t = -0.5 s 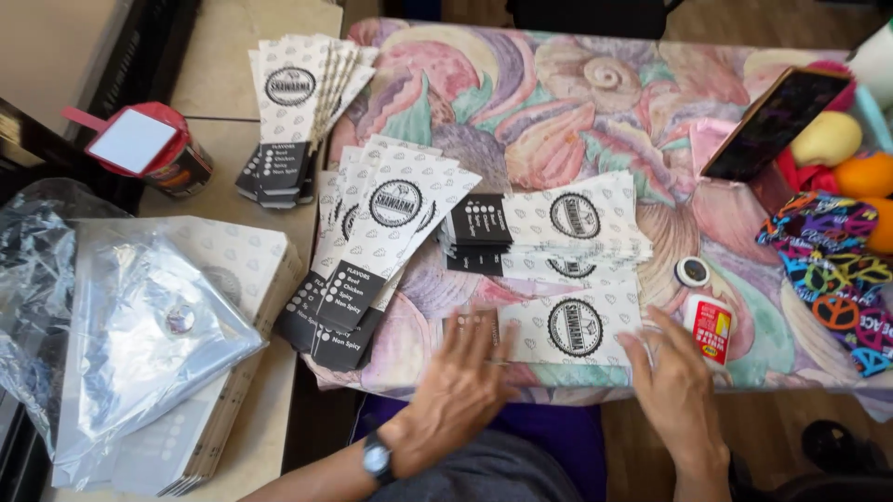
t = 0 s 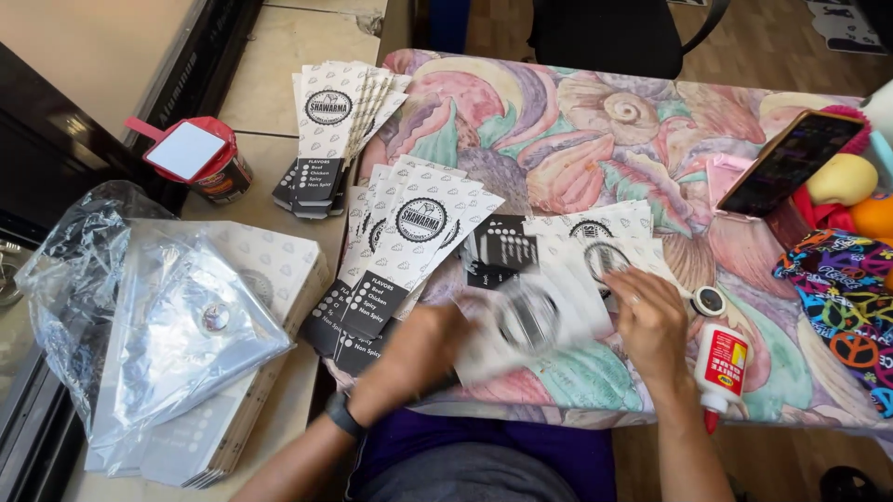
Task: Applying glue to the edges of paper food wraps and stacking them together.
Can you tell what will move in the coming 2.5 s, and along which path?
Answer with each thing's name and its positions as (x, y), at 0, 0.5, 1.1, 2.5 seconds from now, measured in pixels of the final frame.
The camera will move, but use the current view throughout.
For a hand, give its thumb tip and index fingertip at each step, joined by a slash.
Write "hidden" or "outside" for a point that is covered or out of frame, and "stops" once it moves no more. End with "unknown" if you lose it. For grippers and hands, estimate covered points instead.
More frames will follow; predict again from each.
white shawarma paper wrap: (505, 323) (402, 247) (385, 224) (385, 224)
white shawarma paper wrap: (579, 257) (566, 340) (572, 339) (576, 331)
white glue bottle with red cap: (721, 368) (721, 368) (728, 376) (568, 365)
left hand: (455, 327)/(454, 332) (439, 261)/(426, 231) (548, 365)/(549, 353) (545, 316)/(534, 322)
right hand: (616, 290)/(603, 278) (618, 380)/(618, 361) (734, 394)/(743, 374) (563, 377)/(584, 360)

